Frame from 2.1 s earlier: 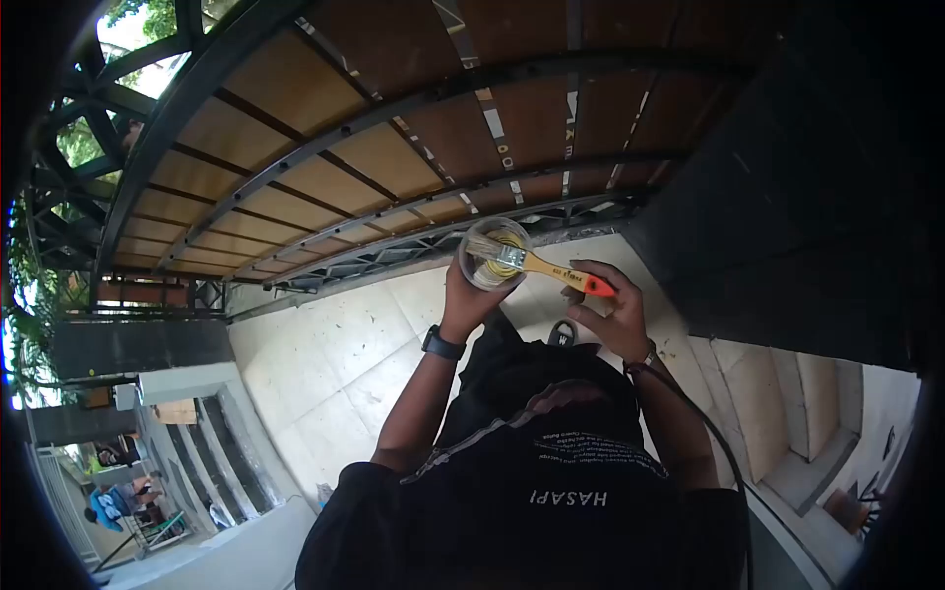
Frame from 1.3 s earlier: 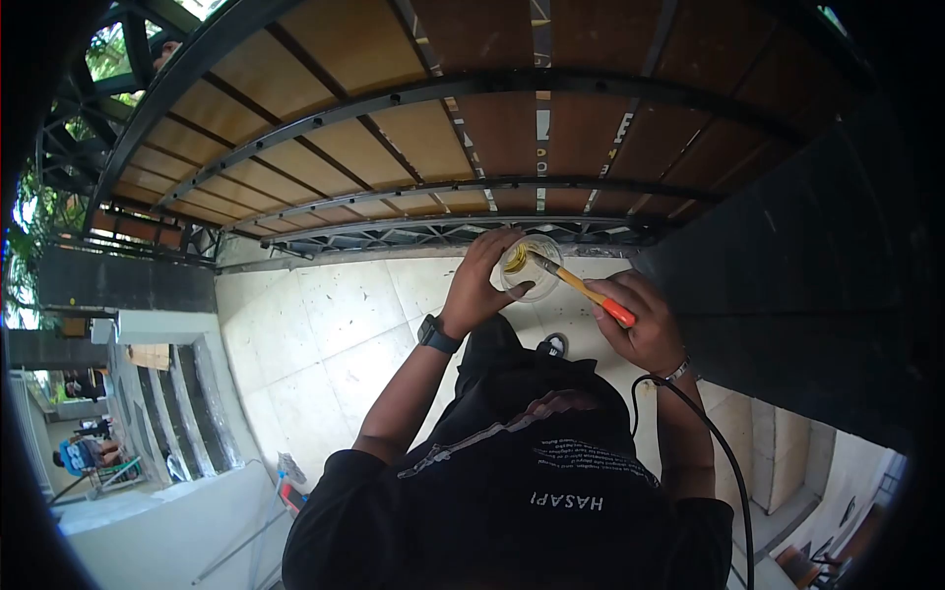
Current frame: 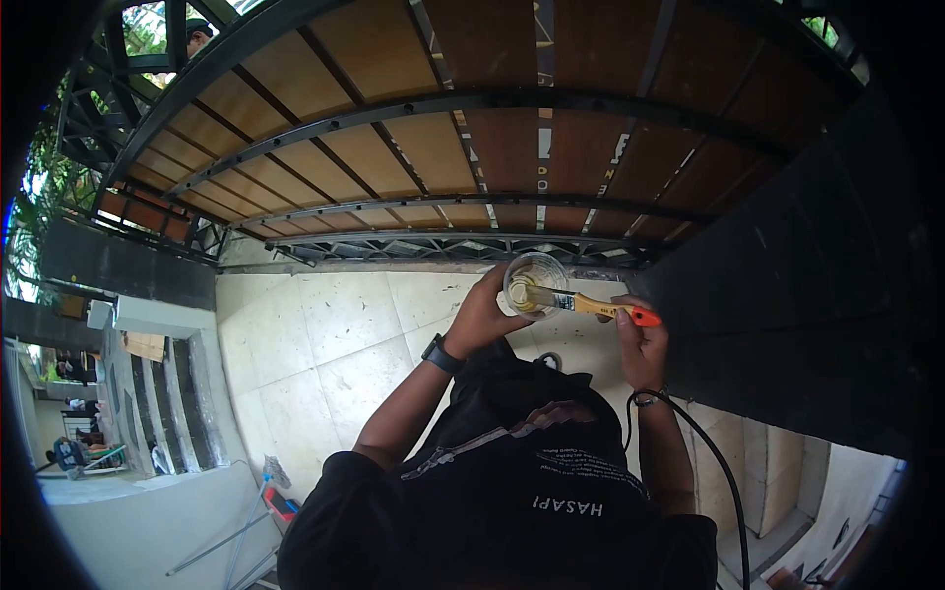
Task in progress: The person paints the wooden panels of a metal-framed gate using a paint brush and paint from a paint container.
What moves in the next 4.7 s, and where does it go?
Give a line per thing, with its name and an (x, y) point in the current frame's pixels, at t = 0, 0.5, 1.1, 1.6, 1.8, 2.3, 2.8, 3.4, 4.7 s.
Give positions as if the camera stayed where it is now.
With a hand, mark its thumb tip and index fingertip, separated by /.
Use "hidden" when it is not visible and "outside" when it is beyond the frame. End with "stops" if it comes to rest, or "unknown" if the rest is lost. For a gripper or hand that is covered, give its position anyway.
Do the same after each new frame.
paint brush with yellow and orange handle: (588, 305) (574, 294) (570, 314) (584, 315) (594, 312) (578, 249) (540, 61) (537, 74) (508, 45)
clear plastic cup of varnish: (534, 285) (527, 278) (526, 294) (535, 295) (534, 288) (490, 236) (402, 189) (392, 185) (379, 178)
left hand: (537, 318)/(526, 260) (529, 311)/(515, 253) (527, 324)/(518, 269) (538, 326)/(528, 269) (535, 321)/(528, 263) (497, 267)/(489, 211) (397, 214)/(413, 169) (386, 208)/(407, 170) (377, 203)/(393, 166)
right hand: (622, 314)/(616, 299) (594, 313)/(594, 295) (591, 327)/(592, 310) (607, 329)/(610, 314) (619, 326)/(621, 313) (611, 263)/(610, 254) (554, 93)/(563, 87) (542, 104)/(550, 105) (508, 63)/(523, 62)

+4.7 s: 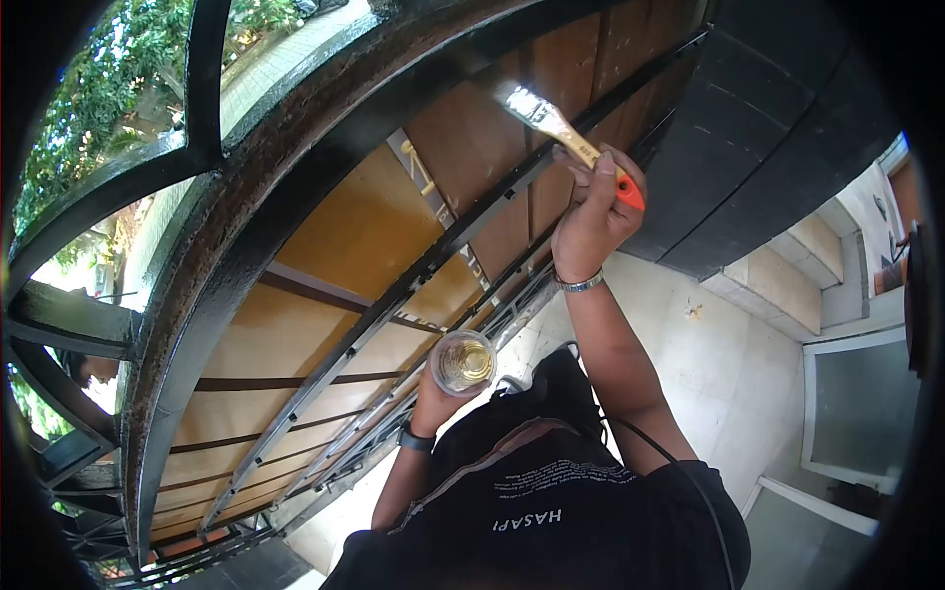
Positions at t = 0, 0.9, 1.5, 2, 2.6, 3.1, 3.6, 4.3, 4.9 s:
paint brush with yellow and orange handle: (567, 136) (586, 175) (564, 172) (702, 289) (694, 312) (550, 148) (546, 121) (554, 189) (521, 213)
clear plastic cup of varnish: (464, 363) (458, 370) (469, 392) (574, 366) (594, 404) (488, 387) (469, 371) (458, 370) (457, 378)
left hand: (488, 385)/(464, 339) (481, 391)/(454, 351) (489, 409)/(459, 371) (587, 395)/(563, 336) (610, 429)/(586, 385) (500, 417)/(481, 366) (478, 401)/(472, 346) (469, 400)/(464, 347) (467, 408)/(463, 354)
right hand: (596, 158)/(596, 148) (611, 191)/(613, 188) (603, 187)/(601, 176) (732, 299)/(723, 290) (718, 326)/(705, 314) (582, 183)/(569, 159) (566, 157)/(566, 138) (566, 217)/(571, 205) (539, 244)/(537, 232)

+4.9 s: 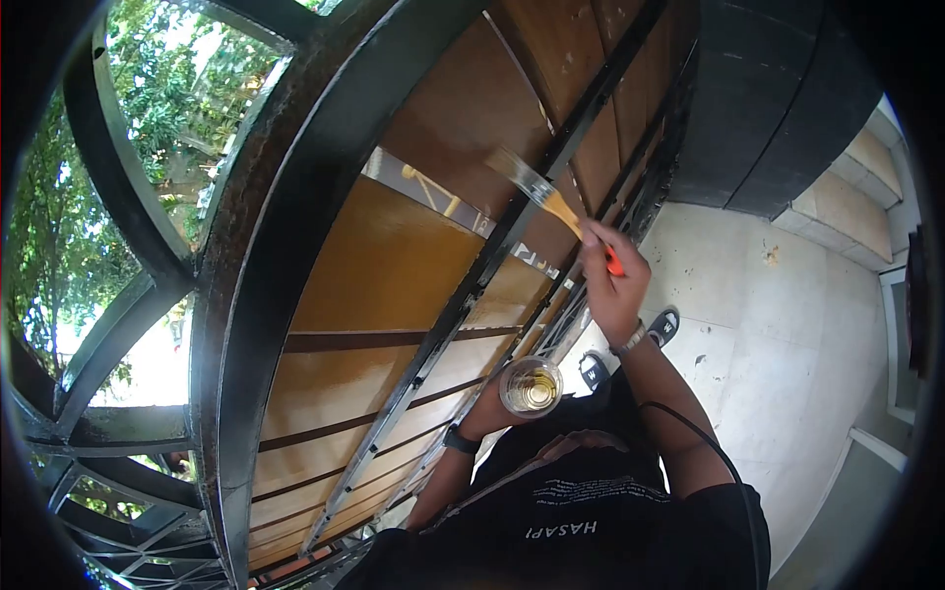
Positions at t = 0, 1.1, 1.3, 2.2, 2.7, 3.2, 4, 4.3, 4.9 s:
paint brush with yellow and orange handle: (558, 208) (555, 244) (544, 213) (544, 260) (547, 247) (559, 151) (524, 209) (532, 257) (545, 241)
right hand: (586, 240)/(581, 225) (583, 266)/(579, 252) (578, 238)/(573, 222) (573, 292)/(562, 278) (572, 272)/(562, 261) (606, 198)/(591, 171) (570, 246)/(553, 229) (572, 282)/(554, 270) (580, 263)/(562, 254)

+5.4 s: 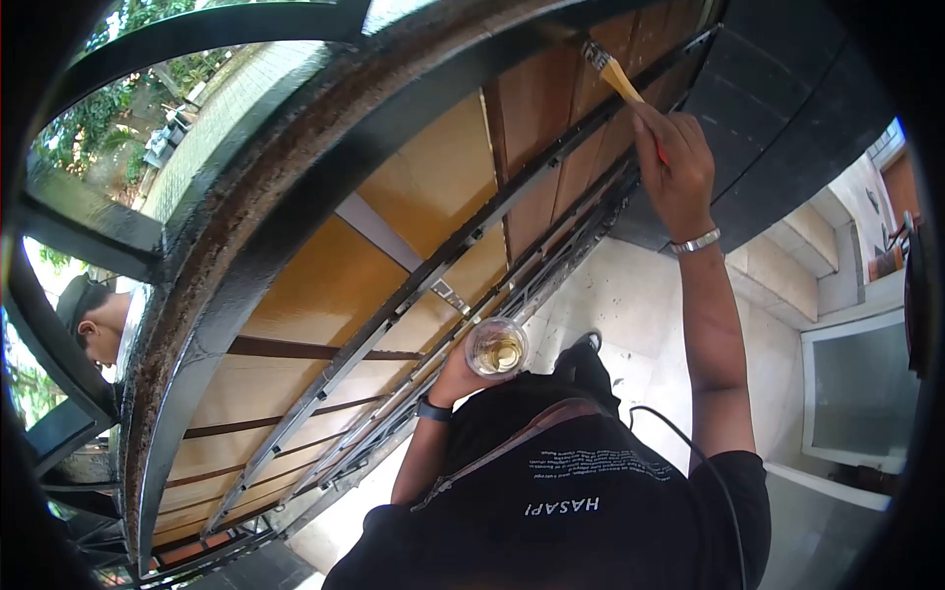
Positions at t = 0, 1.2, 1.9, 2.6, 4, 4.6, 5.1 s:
paint brush with yellow and orange handle: (619, 81) (574, 148) (597, 140) (627, 124) (618, 162) (586, 183) (555, 213)
clear plastic cup of varnish: (496, 350) (499, 342) (502, 343) hidden (506, 349) (507, 353) (516, 369)
right hand: (633, 124)/(633, 105) (594, 188)/(596, 170) (613, 176)/(611, 156) (635, 160)/(632, 145) (628, 192)/(625, 181) (608, 207)/(603, 194) (579, 236)/(573, 224)

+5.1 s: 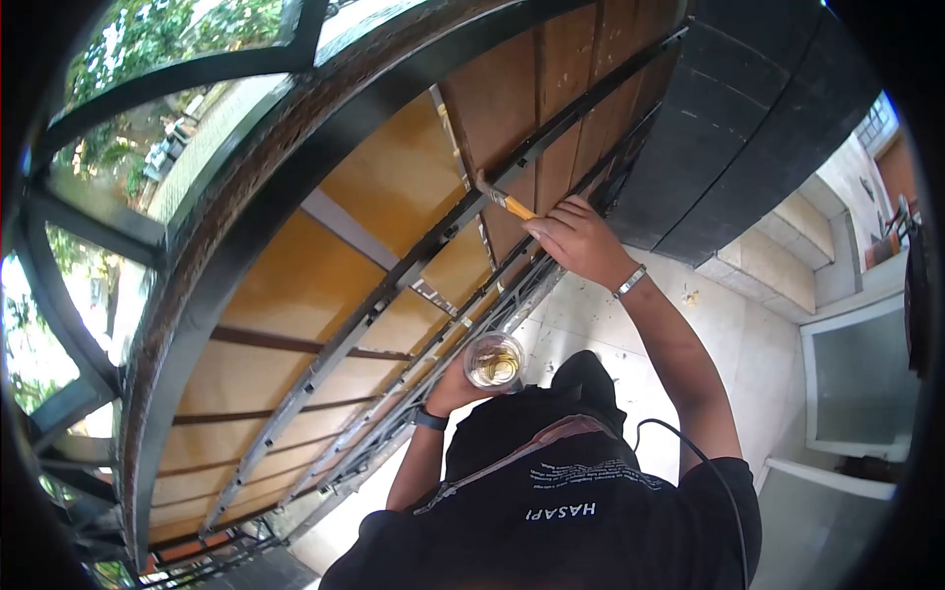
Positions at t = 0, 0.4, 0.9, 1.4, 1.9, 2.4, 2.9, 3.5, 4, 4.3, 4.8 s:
paint brush with yellow and orange handle: (517, 208) (540, 112) (566, 236) (490, 164) (472, 145) (475, 181) (473, 138) (473, 134) (489, 167) (561, 95) (553, 162)
clear plastic cup of varnish: (493, 363) (523, 398) (522, 425) (468, 366) (463, 349) (453, 352) (449, 357) stops
left hand: (507, 391)/(498, 341) (543, 426)/(521, 379) (542, 451)/(521, 405) (476, 395)/(474, 343) (466, 378)/(473, 330) (457, 382)/(465, 330) (453, 388)/(460, 335) (455, 387)/(458, 338) stops
right hand: (541, 229)/(534, 218) (577, 150)/(565, 141) (589, 258)/(586, 237) (513, 205)/(507, 180) (493, 188)/(488, 158) (494, 211)/(489, 188) (495, 186)/(482, 155) (499, 183)/(487, 154) (523, 194)/(511, 172) (578, 130)/(581, 109) (565, 184)/(570, 176)

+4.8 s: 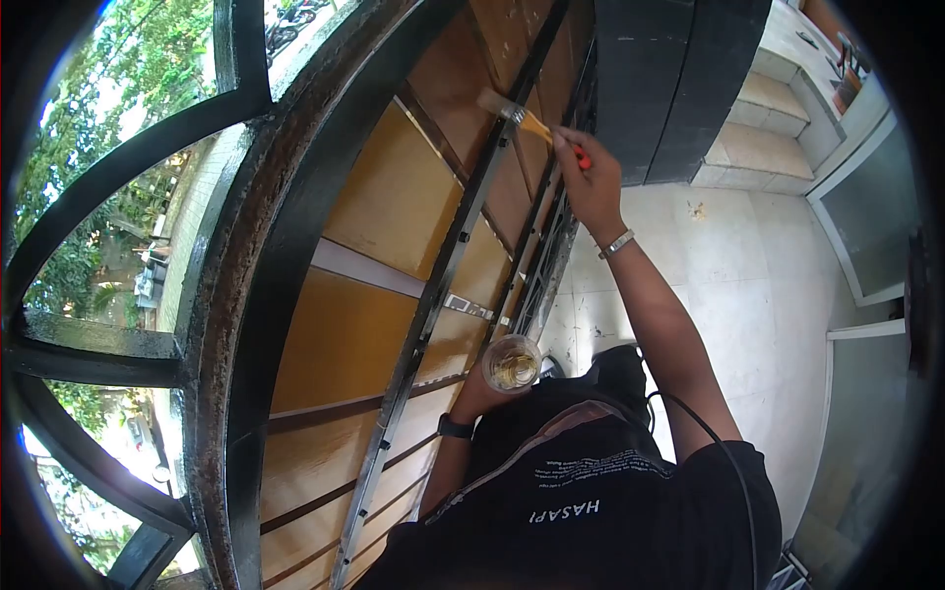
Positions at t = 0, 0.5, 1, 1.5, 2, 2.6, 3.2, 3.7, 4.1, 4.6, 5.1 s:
paint brush with yellow and orange handle: (534, 127) (534, 141) (505, 168) (478, 144) (481, 88) (539, 49) (589, 107) (595, 60) (534, 65) (538, 92) (538, 21)
clear plastic cup of varnish: (511, 364) (513, 361) (510, 362) (512, 360) (504, 360) (513, 351) (555, 293) (581, 267) (587, 290) (590, 287) (592, 283)
left hand: (530, 391)/(514, 341) (533, 388)/(516, 338) (529, 387)/(513, 338) (530, 386)/(514, 337) (524, 384)/(506, 339) (532, 379)/(513, 328) (581, 317)/(554, 273) (614, 284)/(570, 251) (618, 298)/(576, 273) (621, 299)/(579, 270) (622, 295)/(583, 267)
right hand: (556, 143)/(555, 134) (556, 151)/(554, 141) (533, 187)/(527, 171) (515, 171)/(502, 152) (538, 124)/(508, 100) (572, 67)/(560, 59) (616, 118)/(609, 106) (619, 74)/(607, 52) (564, 62)/(543, 65) (560, 120)/(551, 93) (563, 45)/(552, 21)

